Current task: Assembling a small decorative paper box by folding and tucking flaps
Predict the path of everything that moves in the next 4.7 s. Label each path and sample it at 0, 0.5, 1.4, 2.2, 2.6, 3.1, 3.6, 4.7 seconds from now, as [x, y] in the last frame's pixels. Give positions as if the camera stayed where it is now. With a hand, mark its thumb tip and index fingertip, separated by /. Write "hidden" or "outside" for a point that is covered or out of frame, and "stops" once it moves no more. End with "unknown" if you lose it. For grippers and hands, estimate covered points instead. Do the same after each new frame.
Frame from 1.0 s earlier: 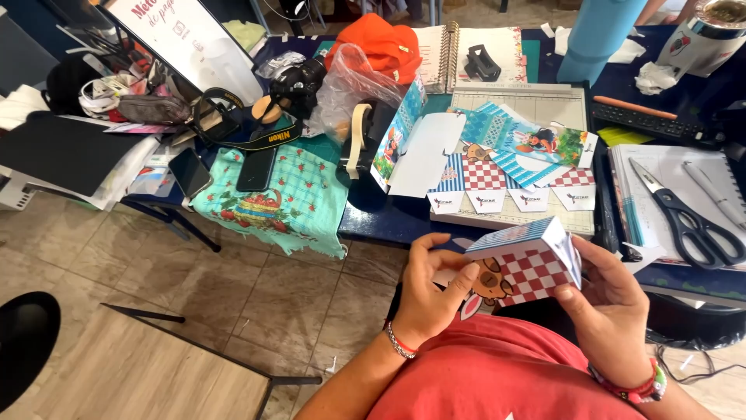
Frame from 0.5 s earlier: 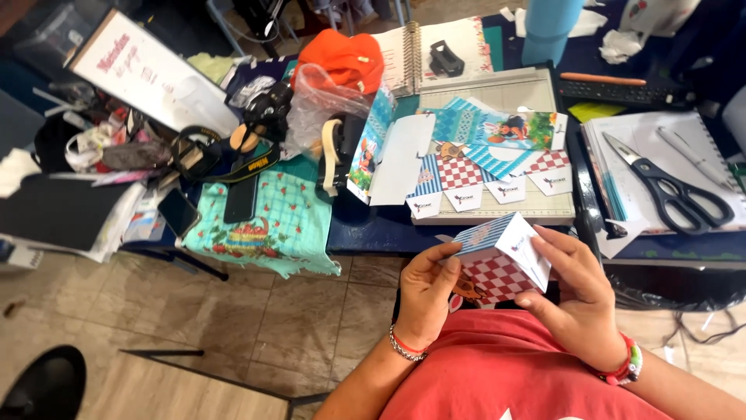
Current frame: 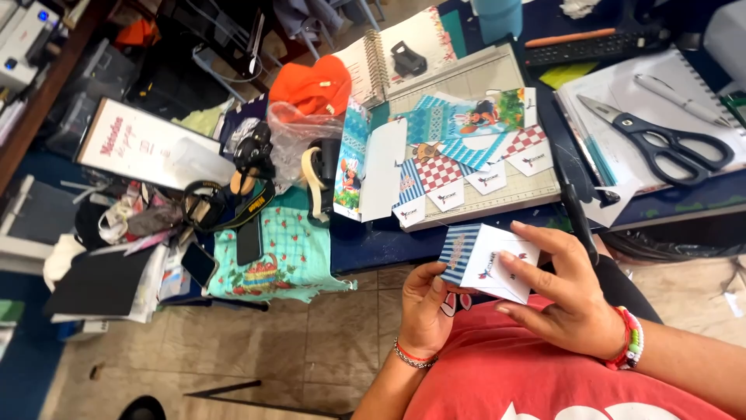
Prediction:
small checkered and striped paper box: [487, 264] [489, 269] [478, 271] [479, 267] [474, 279] [490, 305] [490, 306] [469, 281]
left hand: [441, 282]/[443, 268] [442, 289]/[444, 274] [439, 300]/[434, 282] [455, 305]/[449, 285] [430, 284]/[432, 272] [454, 286]/[457, 277] [455, 283]/[460, 276] [465, 302]/[455, 280]
right hand: [499, 309]/[504, 258] [506, 315]/[505, 273] [507, 314]/[501, 268] [511, 316]/[504, 261] [517, 312]/[481, 276] [511, 358]/[490, 305] [504, 352]/[484, 309] [504, 292]/[490, 269]

